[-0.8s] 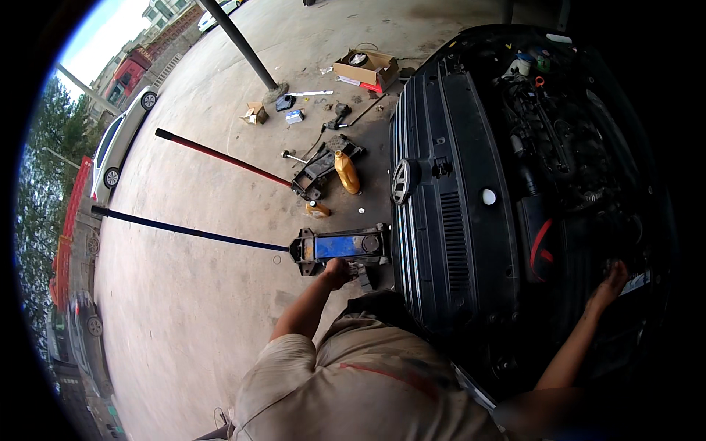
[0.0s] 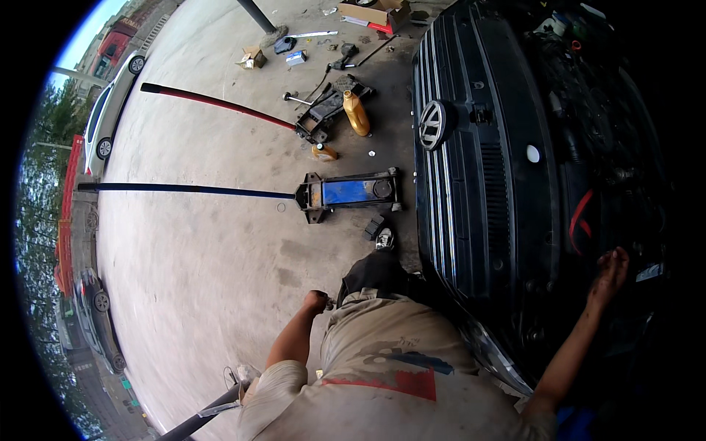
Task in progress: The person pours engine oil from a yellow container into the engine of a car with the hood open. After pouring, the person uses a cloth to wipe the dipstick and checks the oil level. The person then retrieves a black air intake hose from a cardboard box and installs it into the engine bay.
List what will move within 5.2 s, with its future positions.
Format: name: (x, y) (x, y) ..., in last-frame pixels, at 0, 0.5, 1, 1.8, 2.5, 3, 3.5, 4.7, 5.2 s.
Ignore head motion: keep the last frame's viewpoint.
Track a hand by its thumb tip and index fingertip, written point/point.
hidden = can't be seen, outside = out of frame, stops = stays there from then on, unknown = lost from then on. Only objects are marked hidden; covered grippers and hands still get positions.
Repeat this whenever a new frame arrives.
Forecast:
green-handled slip-joint pliers: hidden hidden hidden hidden (616, 125) (616, 125) (616, 125) (637, 105) (641, 121)
left hand: (328, 297)/(328, 300) (337, 200)/(339, 199) (371, 97)/(371, 98) (351, 111)/(348, 116) (495, 78)/(497, 79) (558, 82)/(560, 83) (601, 116)/(598, 110) (621, 95)/(613, 91) (623, 119)/(621, 111)
right hand: (613, 253)/(616, 246) (624, 278)/(627, 276) (596, 288)/(604, 288) (539, 182)/(550, 180) (570, 151)/(567, 153) (615, 134)/(620, 151) (615, 127)/(613, 141) (621, 118)/(623, 111) (635, 104)/(632, 110)

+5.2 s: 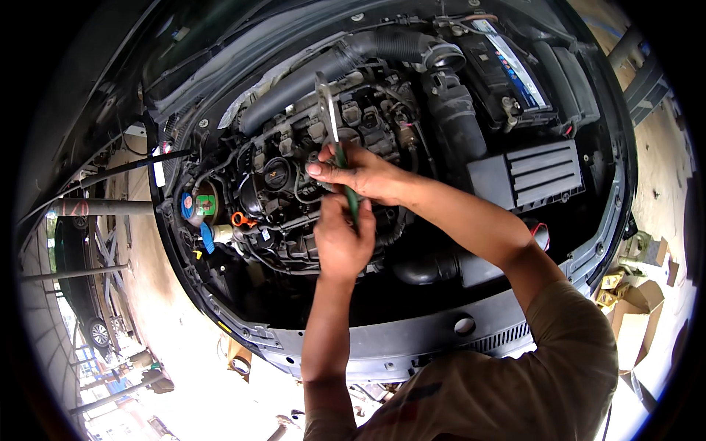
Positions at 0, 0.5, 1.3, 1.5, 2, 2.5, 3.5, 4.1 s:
green-handled slip-joint pliers: (336, 143) (330, 111) (288, 64) (288, 64) (247, 66) (238, 79) (267, 82) (298, 47)
left hand: (363, 200)/(348, 203) (316, 211)/(318, 211) (243, 139)/(234, 142) (256, 105)/(230, 80) (261, 126)/(270, 129) (266, 156)/(238, 155) (257, 138)/(243, 133) (297, 78)/(271, 80)
right hand: (315, 168)/(322, 160) (320, 111)/(304, 110) (283, 56)/(274, 57) (270, 56)/(266, 71) (234, 94)/(253, 86) (233, 111)/(224, 122) (246, 80)/(231, 102) (280, 50)/(262, 53)

